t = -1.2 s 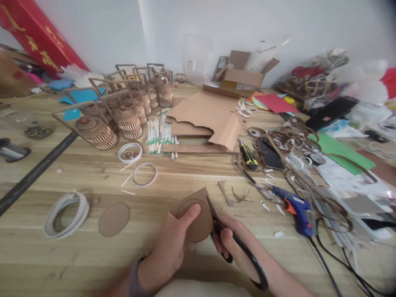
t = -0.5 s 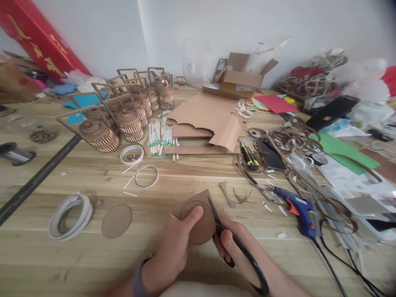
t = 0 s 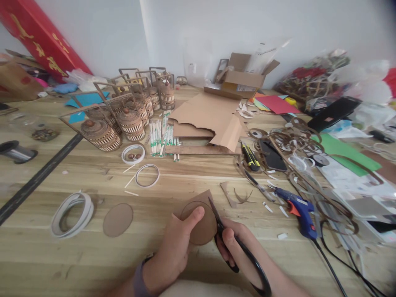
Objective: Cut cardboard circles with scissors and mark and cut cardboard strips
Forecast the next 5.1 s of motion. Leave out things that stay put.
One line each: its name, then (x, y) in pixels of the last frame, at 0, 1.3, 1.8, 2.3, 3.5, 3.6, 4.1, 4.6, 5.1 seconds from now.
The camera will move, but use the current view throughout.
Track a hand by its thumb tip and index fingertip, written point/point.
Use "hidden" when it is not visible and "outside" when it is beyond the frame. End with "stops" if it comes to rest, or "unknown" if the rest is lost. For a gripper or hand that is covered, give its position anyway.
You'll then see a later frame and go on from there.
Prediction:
black scissors: (231, 239) (232, 242) (234, 245) (237, 245) (245, 242) (259, 232) (238, 215) (259, 241) (257, 246)
left hand: (205, 203)/(195, 190) (204, 208)/(197, 193) (206, 210)/(198, 193) (206, 212)/(199, 196) unknown
right hand: (224, 229)/(223, 250) (219, 236)/(224, 252) (219, 242)/(225, 255) (219, 246)/(224, 252) (233, 242)/(225, 243) (232, 226)/(231, 229) (215, 213)/(210, 196) (245, 236)/(234, 241) (239, 242)/(250, 263)

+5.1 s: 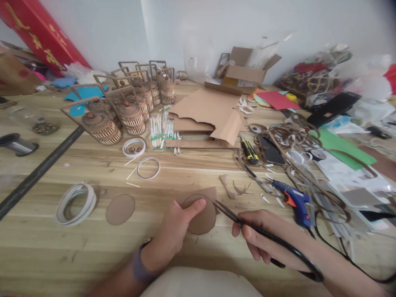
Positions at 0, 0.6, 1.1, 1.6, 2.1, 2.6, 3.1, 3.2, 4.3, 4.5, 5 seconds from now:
black scissors: (254, 229) (243, 228) (240, 228) (239, 232) (240, 233) (244, 232) (245, 232) (246, 232) (258, 210) (239, 210) (257, 231)
brown cardboard circle piece: (199, 213) (205, 222) (205, 220) (206, 222) (206, 223) (207, 225) (208, 228) (208, 229) (200, 212) (202, 219) (197, 211)
left hand: (206, 197)/(199, 183) (213, 204)/(210, 191) (213, 204)/(209, 189) (213, 206)/(210, 191) (214, 207)/(209, 191) (215, 207)/(211, 195) (216, 209)/(214, 201) (216, 210)/(214, 202) (205, 193)/(200, 189) (212, 201)/(208, 198) (204, 193)/(199, 190)
right hand: (237, 225)/(246, 246) (229, 223)/(234, 240) (231, 221)/(234, 246) (231, 222)/(238, 245) (226, 221)/(234, 245) (235, 231)/(240, 245) (234, 229)/(241, 243) (235, 230)/(242, 245) (228, 204)/(233, 199) (217, 204)/(216, 195) (236, 222)/(236, 237)

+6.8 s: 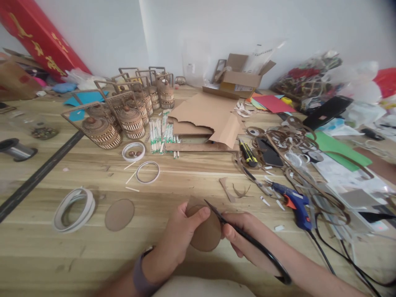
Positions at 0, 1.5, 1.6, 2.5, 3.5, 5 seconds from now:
black scissors: (239, 233) (234, 227) (234, 227) (236, 232) (240, 233) (246, 231)
brown cardboard circle piece: (204, 227) (201, 215) (201, 215) (200, 217) (203, 221) (192, 206)
left hand: (212, 207)/(208, 205) (210, 205)/(205, 192) unknown
right hand: (222, 227)/(234, 245) (221, 218)/(226, 233) (221, 218)/(227, 234) (220, 222)/(226, 239) (225, 229)/(231, 242) (226, 235)/(225, 232)

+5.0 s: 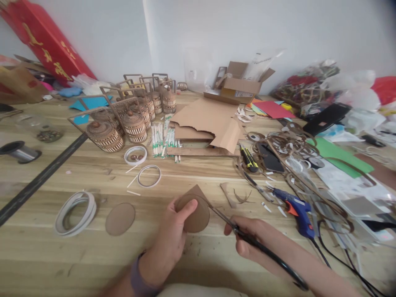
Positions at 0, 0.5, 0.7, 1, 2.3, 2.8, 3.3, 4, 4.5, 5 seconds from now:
black scissors: (247, 238) (238, 218) (237, 216) (256, 239) (235, 238) (235, 238) (236, 240) (236, 241) (238, 241) (233, 236)
brown cardboard circle piece: (194, 211) (204, 227) (203, 226) (199, 219) (201, 225) (202, 226) (203, 227) (202, 228) (203, 230) (202, 232)
left hand: (203, 201)/(198, 196) (214, 213)/(209, 207) (211, 210)/(207, 207) (207, 205)/(202, 203) (209, 210)/(203, 207) (211, 210)/(205, 207) (211, 212)/(204, 208) (210, 213)/(205, 207) (210, 215)/(203, 208) (211, 215)/(202, 208)
right hand: (228, 242)/(227, 239) (214, 212)/(213, 199) (218, 208)/(217, 198) (236, 231)/(238, 245) (225, 228)/(230, 248) (224, 229)/(227, 248) (221, 227)/(227, 250) (220, 226)/(231, 250) (224, 233)/(235, 251) unknown

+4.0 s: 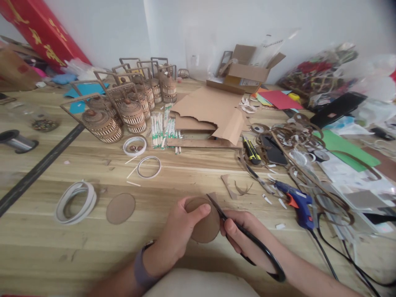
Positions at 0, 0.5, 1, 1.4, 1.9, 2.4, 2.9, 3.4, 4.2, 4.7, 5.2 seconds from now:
black scissors: (237, 233) (239, 232) (233, 227) (229, 224) (231, 223) (234, 224) (233, 226) (233, 226) (234, 225) (238, 227) (239, 228)
brown cardboard circle piece: (202, 219) (203, 221) (202, 222) (199, 209) (199, 211) (200, 213) (199, 215) (200, 218) (200, 218) (202, 222) (203, 223)
left hand: (210, 204)/(205, 199) (211, 206)/(203, 199) (211, 206)/(202, 200) (210, 196)/(206, 194) (210, 199)/(204, 196) (211, 200)/(204, 197) (212, 200)/(204, 199) (212, 203)/(203, 201) (211, 205)/(206, 201) (214, 210)/(210, 205) (215, 211)/(210, 204)

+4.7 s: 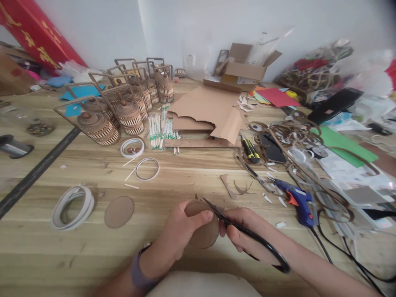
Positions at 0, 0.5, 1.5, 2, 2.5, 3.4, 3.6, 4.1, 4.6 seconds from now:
black scissors: (238, 229) (238, 230) (239, 209) (254, 222) (242, 229) (234, 227) (234, 227) (238, 232) (242, 234)
brown cardboard circle piece: (201, 224) (202, 225) (199, 215) (196, 211) (198, 215) (202, 220) (201, 221) (203, 225) (205, 229)
left hand: (213, 211)/(210, 206) (214, 213)/(209, 205) (211, 203)/(205, 198) (205, 197)/(199, 195) (208, 201)/(203, 198) (212, 206)/(207, 202) (212, 208)/(208, 205) (212, 211)/(206, 204) (217, 217)/(214, 212)
right hand: (228, 230)/(229, 240) (227, 228)/(232, 240) (217, 203)/(216, 193) (226, 215)/(233, 227) (212, 223)/(227, 235) (215, 217)/(227, 237) (216, 219)/(229, 239) (219, 226)/(233, 239) (223, 236)/(235, 242)

